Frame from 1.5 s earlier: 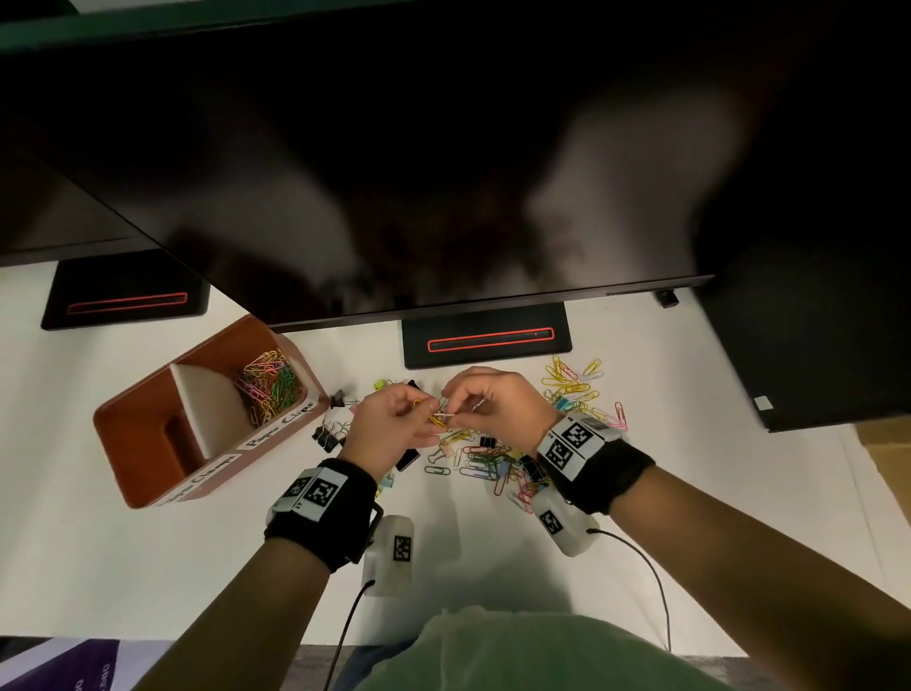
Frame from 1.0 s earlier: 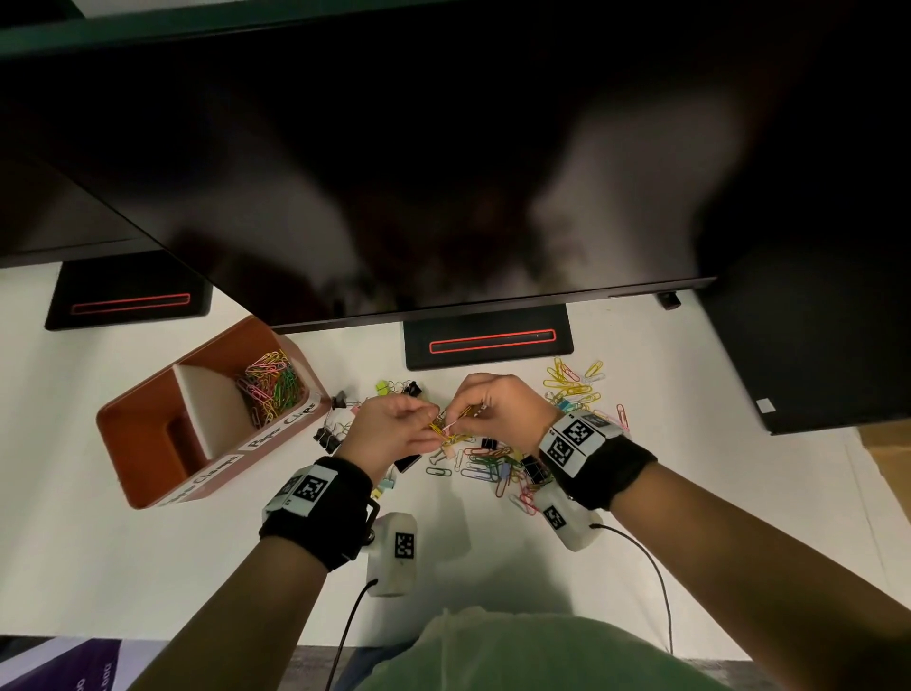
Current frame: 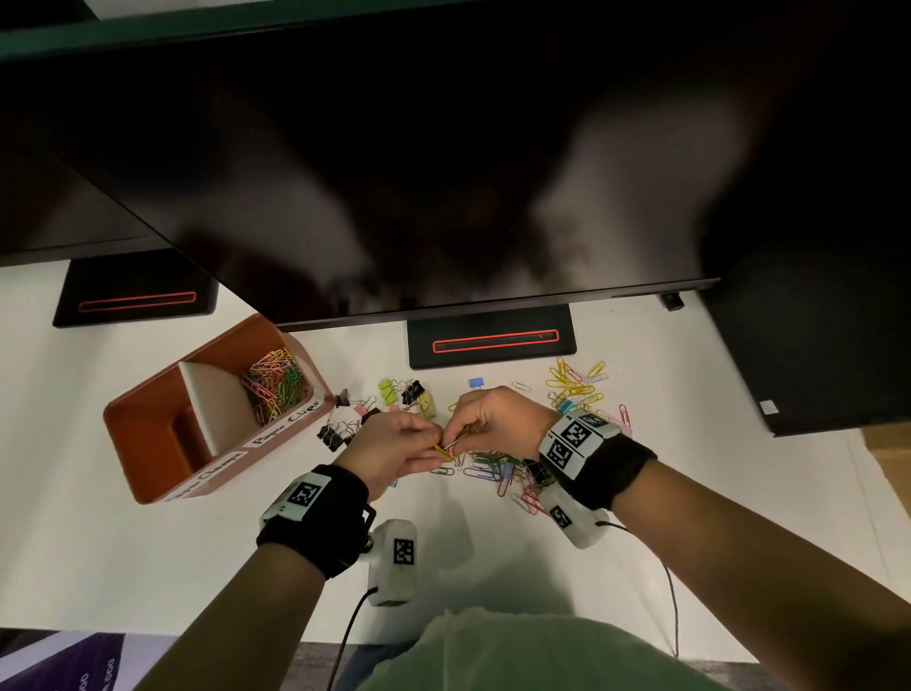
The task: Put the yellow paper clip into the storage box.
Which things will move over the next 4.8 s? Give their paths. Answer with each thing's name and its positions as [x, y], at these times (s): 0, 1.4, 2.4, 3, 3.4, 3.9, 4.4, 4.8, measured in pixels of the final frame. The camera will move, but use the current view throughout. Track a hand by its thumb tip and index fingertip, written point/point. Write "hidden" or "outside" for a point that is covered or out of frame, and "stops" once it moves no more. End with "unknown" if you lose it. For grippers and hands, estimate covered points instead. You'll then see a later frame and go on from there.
yellow paper clip: [444, 452] [244, 388] hidden hidden hidden hidden hidden hidden
pale paper clip bunch: [454, 442] [265, 365] hidden hidden hidden hidden hidden hidden
left hand: [440, 432]/[444, 433] [236, 381]/[245, 376] [451, 400]/[458, 398] [465, 430]/[465, 431] [461, 435]/[460, 438] [465, 435]/[465, 438] [474, 419]/[486, 407] [475, 413]/[474, 408]
right hand: [453, 450]/[444, 443] [255, 381]/[257, 355] [520, 391]/[511, 386] [522, 392]/[509, 392] [507, 415]/[506, 407] [508, 421]/[503, 420] [508, 410]/[512, 411] [508, 423]/[508, 418]

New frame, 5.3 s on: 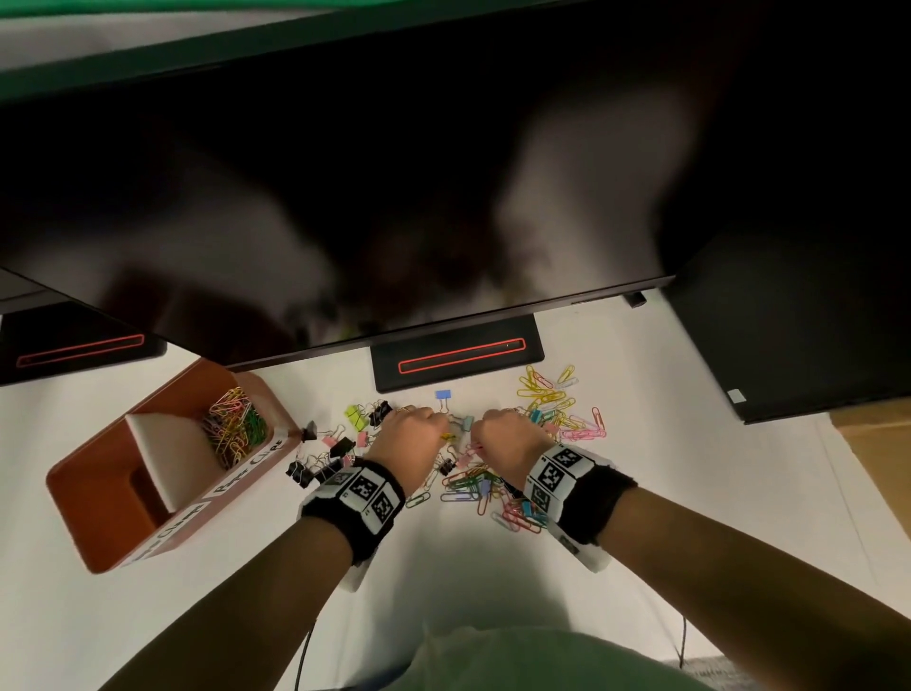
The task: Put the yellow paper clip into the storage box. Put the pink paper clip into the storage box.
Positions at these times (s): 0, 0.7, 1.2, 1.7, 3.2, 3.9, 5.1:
yellow paper clip bunch: [446, 435] [223, 432] [181, 458] hidden hidden hidden hidden
pink paper clip bunch: [454, 431] [408, 417] [229, 419] hidden hidden hidden hidden
mixed paper clip bunch: hidden hidden hidden hidden [460, 479] [485, 440] [406, 406]
left hand: [440, 432]/[444, 426] [225, 439]/[226, 436] [204, 454]/[206, 418] [415, 479]/[432, 450] [431, 467]/[432, 444] [441, 460]/[448, 457] [337, 450]/[338, 450]
right hand: [491, 443]/[484, 439] [394, 429]/[392, 423] [214, 433]/[218, 404] [458, 493]/[460, 460] [466, 481]/[463, 474] [477, 447]/[474, 438] [394, 420]/[389, 409]

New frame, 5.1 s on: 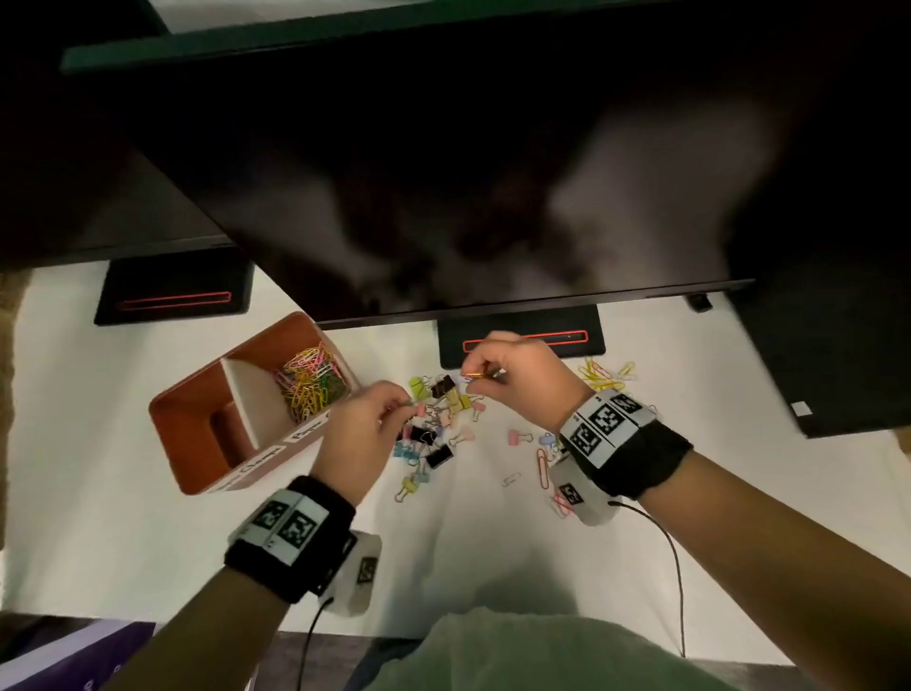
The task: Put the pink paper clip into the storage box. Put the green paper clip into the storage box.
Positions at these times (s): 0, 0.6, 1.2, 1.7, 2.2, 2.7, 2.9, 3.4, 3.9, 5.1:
mixed paper clip bunch: [481, 375] [281, 359] hidden hidden hidden hidden hidden hidden hidden hidden
pink and red paper clips: [542, 469] [542, 469] [542, 469] [542, 469] [542, 469] [557, 474] [567, 490] [560, 479] [538, 463] [436, 427]
orange and yellow paper clips: hidden hidden hidden hidden hidden hidden hidden [628, 470] [610, 452] [518, 394]
left hand: [413, 409]/[413, 409] [281, 388]/[292, 363] [536, 455]/[545, 429] [546, 431]/[555, 417] [550, 471]/[551, 439] [551, 478]/[549, 475] [569, 504]/[569, 479] [560, 483]/[554, 478] [533, 469]/[532, 467] [432, 436]/[433, 432]
right hand: [469, 387]/[465, 376] [292, 361]/[286, 352] [601, 442]/[590, 418] [601, 446]/[589, 428] [621, 499]/[594, 463] [607, 469]/[603, 457] [619, 455]/[618, 445] [637, 483]/[613, 453] [618, 469]/[612, 456] [511, 403]/[491, 377]

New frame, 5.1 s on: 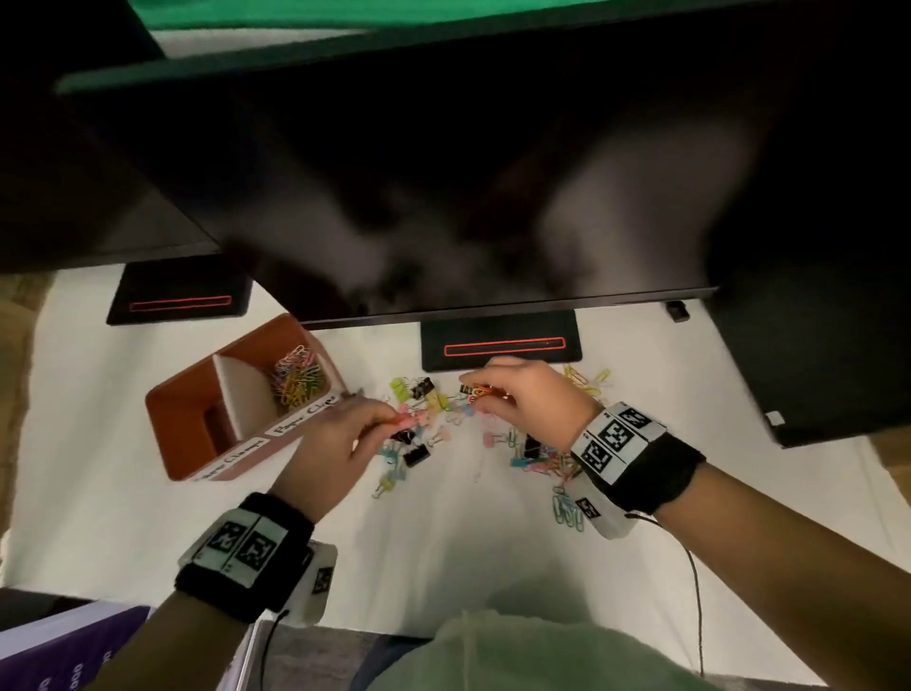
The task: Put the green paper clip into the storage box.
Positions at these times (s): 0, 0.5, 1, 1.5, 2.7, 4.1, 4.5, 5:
pink and red paper clips: [401, 420] [251, 377] hidden hidden hidden hidden hidden hidden
orange and yellow paper clips: [481, 392] [257, 360] hidden hidden hidden hidden hidden hidden
black binder clip: [532, 447] [532, 447] [532, 447] [528, 447] [489, 410] [452, 407] stops
left hand: [397, 428]/[399, 426] [253, 386]/[270, 372] [445, 458]/[457, 437] [527, 463]/[526, 448] [504, 423]/[493, 400] [511, 466]/[509, 469] [504, 448]/[509, 447] [544, 482]/[541, 484]
right hand: [474, 400]/[457, 375] [245, 372]/[261, 349] [537, 422]/[534, 413] [537, 460]/[530, 430] [546, 423]/[533, 410] [582, 434]/[575, 431] [577, 483]/[555, 441] [571, 467]/[562, 452]

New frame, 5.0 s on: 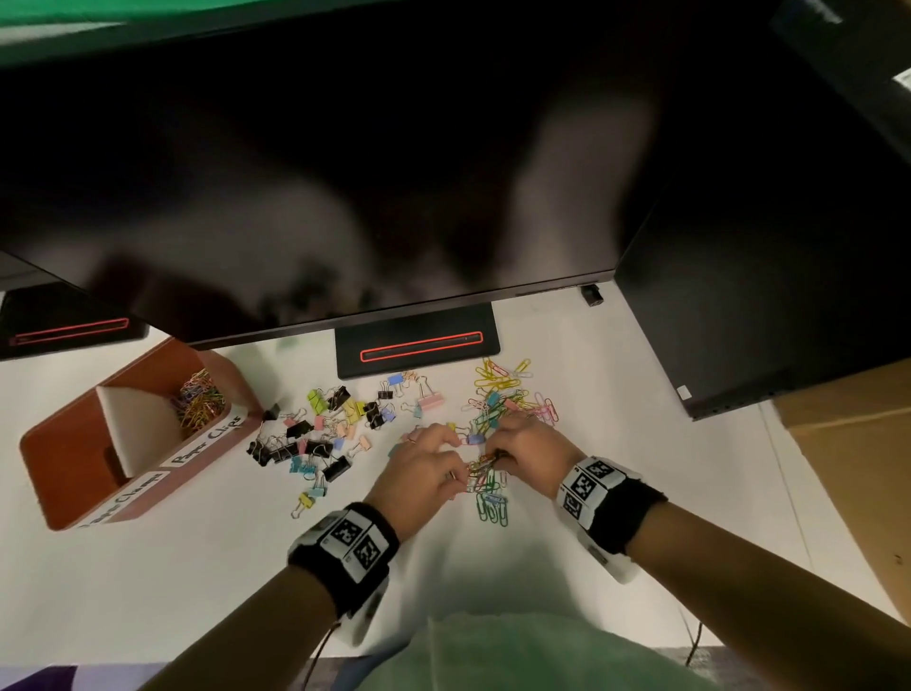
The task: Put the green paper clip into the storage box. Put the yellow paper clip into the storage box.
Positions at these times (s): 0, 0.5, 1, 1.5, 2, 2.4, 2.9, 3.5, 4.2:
green and mixed paper clips: [485, 462] [493, 451] [494, 433] [239, 398] hidden hidden hidden hidden hidden
red paper clip bunch: [467, 472] [472, 461] [460, 462] [161, 413] hidden hidden hidden hidden hidden
yellow paper clip bunch: hidden hidden hidden hidden hidden hidden hidden [477, 425] [439, 408]
yellow and pink paper clips: hidden hidden hidden hidden hidden hidden hidden [502, 424] [503, 400]
left hand: [463, 482]/[460, 485] [458, 467]/[459, 468] [449, 459]/[459, 456] [169, 415]/[168, 411] [138, 396]/[154, 374] [407, 399]/[418, 380] [472, 413]/[507, 381] [474, 433]/[491, 408] [437, 413]/[444, 403]
right hand: [494, 463]/[486, 449] [500, 453]/[495, 445] [498, 441]/[494, 427] [243, 410]/[239, 401] [211, 384]/[210, 373] [498, 396]/[492, 375] [519, 401]/[503, 378] [505, 436]/[490, 409] [510, 402]/[502, 397]

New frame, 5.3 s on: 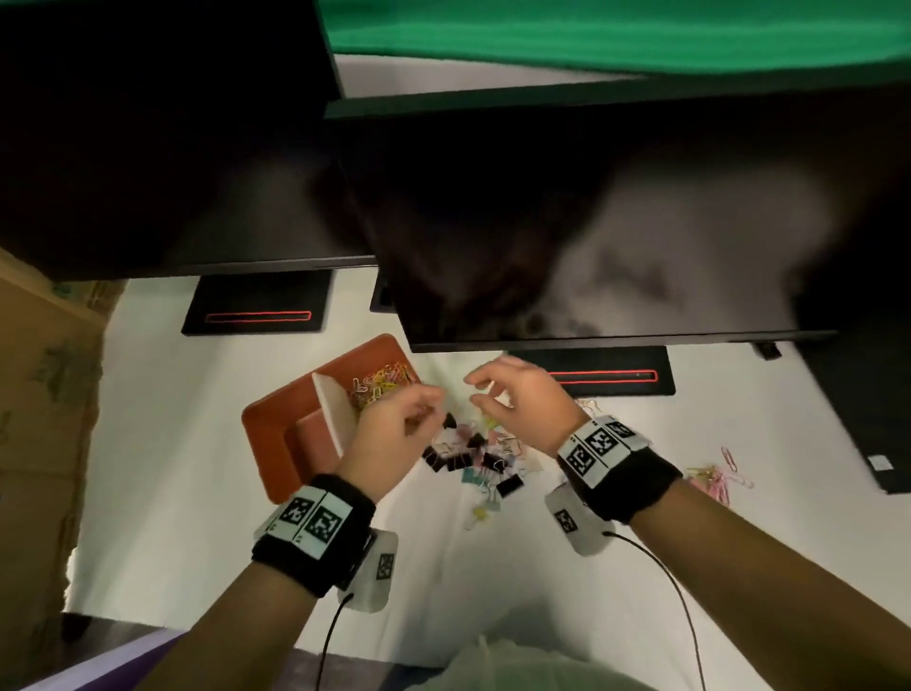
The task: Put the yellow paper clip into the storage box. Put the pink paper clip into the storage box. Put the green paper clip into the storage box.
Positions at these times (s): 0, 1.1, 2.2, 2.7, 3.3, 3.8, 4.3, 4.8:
teal binder clip: hidden [670, 501] [648, 448] [639, 430] stops
pink paper clip bunch: [729, 467] [730, 491] [722, 496] [715, 495] [729, 489] [665, 448] hidden hidden
green paper clip: hidden [674, 472] [674, 472] [683, 481] [671, 469] [530, 410] hidden hidden
left hand: [441, 415]/[448, 393] [643, 483]/[647, 474] [661, 457]/[664, 421] [699, 507]/[679, 460] [671, 466]/[665, 468] [526, 421]/[530, 424] [375, 414]/[373, 402] [554, 462]/[559, 450]
right hand: [475, 399]/[465, 385] [725, 490]/[720, 484] [715, 506]/[703, 484] [713, 501]/[702, 493] [724, 487]/[713, 486] [665, 453]/[647, 447] [380, 389]/[386, 377] [662, 440]/[646, 423]

